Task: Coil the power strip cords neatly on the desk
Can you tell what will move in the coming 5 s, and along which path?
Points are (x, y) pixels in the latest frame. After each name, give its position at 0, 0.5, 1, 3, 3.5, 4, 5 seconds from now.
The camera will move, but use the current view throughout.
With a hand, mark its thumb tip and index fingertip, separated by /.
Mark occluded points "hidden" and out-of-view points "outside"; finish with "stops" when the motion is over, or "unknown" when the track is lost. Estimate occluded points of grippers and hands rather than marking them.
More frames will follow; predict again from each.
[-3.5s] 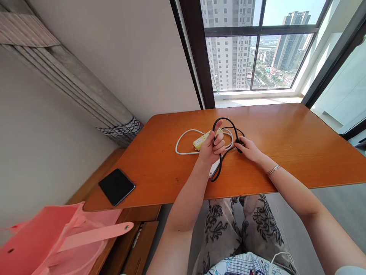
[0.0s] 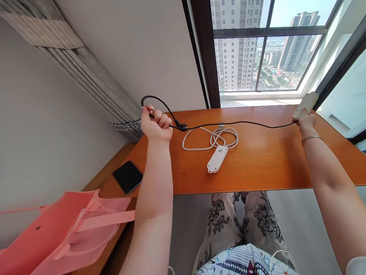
yellowed power strip with black cord: (305, 107) (279, 125) (278, 127) (272, 123) stops
left hand: (148, 105)/(155, 110) (189, 95)/(193, 110) (234, 111)/(233, 123) (245, 152)/(254, 137) (228, 127)/(230, 128) (228, 123)/(231, 121) (231, 135)/(232, 133)
right hand: (298, 106)/(292, 113) (281, 126)/(285, 124) (273, 110)/(256, 114) unknown

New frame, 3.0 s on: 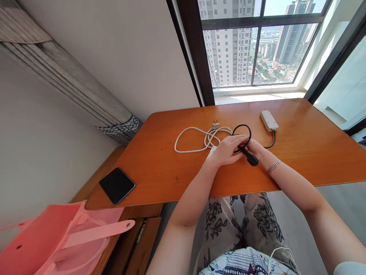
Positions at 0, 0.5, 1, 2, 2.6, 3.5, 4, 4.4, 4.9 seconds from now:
left hand: (241, 152)/(250, 136) (221, 128)/(224, 128) (221, 122)/(225, 120) (225, 135)/(227, 133) (227, 128)/(226, 133) (199, 115)/(203, 122) (223, 125)/(219, 128) unknown

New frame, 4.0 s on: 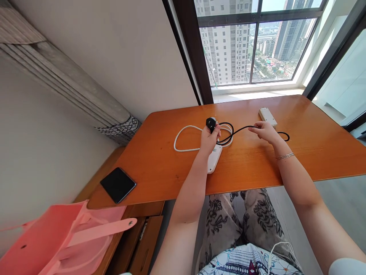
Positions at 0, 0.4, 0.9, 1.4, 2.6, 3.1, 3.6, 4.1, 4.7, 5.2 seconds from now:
right hand: (246, 129)/(254, 132) (245, 126)/(242, 124) (239, 132)/(241, 120) (239, 132)/(231, 130) (248, 122)/(249, 119) (250, 123)/(246, 117) (238, 130)/(236, 122) (235, 133)/(239, 122) (235, 137)/(237, 121) (241, 126)/(242, 132)

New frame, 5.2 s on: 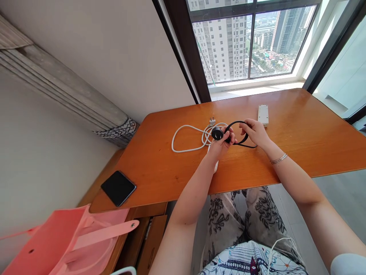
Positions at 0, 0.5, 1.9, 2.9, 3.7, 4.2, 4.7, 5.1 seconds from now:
yellowed power strip with black cord: (263, 115) (262, 115) (254, 117) (247, 95) (218, 154) (236, 161) (225, 162) (226, 153)
left hand: (232, 128)/(231, 134) (228, 123)/(228, 135) (209, 117)/(212, 131) (233, 129)/(231, 138) unknown
right hand: (239, 124)/(241, 130) (235, 126)/(241, 133) (244, 125)/(246, 126) (241, 123)/(244, 123) (235, 133)/(230, 128) (233, 134)/(234, 131) (234, 137)/(227, 126) (236, 130)/(234, 122)

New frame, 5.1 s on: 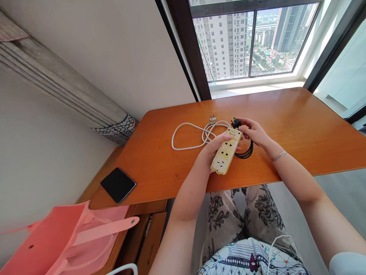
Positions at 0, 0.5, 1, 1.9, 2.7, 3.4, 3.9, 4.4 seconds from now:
yellowed power strip with black cord: (226, 151) (225, 142) (230, 146) (230, 149) (230, 143) (230, 144) (231, 150) (230, 142)
left hand: (233, 136)/(238, 134) (228, 130)/(228, 126) (235, 136)/(233, 129) (235, 139)/(235, 133) (231, 133)/(229, 126) (232, 134)/(230, 129) (234, 140)/(236, 131) (228, 133)/(228, 122)
right hand: (237, 128)/(234, 120) (240, 123)/(237, 124) (240, 118)/(244, 127) (239, 126)/(235, 125) (244, 114)/(245, 124) (239, 126)/(241, 115) (239, 126)/(233, 123) (244, 118)/(248, 106)

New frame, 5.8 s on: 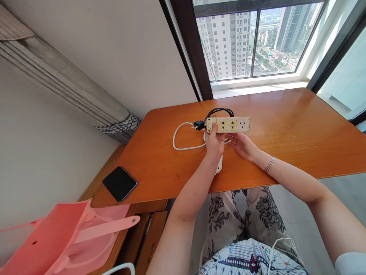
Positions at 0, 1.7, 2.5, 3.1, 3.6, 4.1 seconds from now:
yellowed power strip with black cord: (228, 125) (290, 110) stops
white power strip with white cord: (219, 163) (219, 163) (219, 163) (219, 163) (219, 163) (218, 154)
left hand: (218, 122)/(212, 119) (242, 136)/(240, 132) (238, 133)/(237, 129) (207, 122)/(207, 120) (218, 131)/(216, 134) (222, 134)/(220, 132)
right hand: (234, 131)/(231, 130) (290, 106)/(292, 110) (296, 110)/(308, 103) (235, 137)/(232, 133) (234, 142)/(230, 137) (233, 143)/(229, 135)

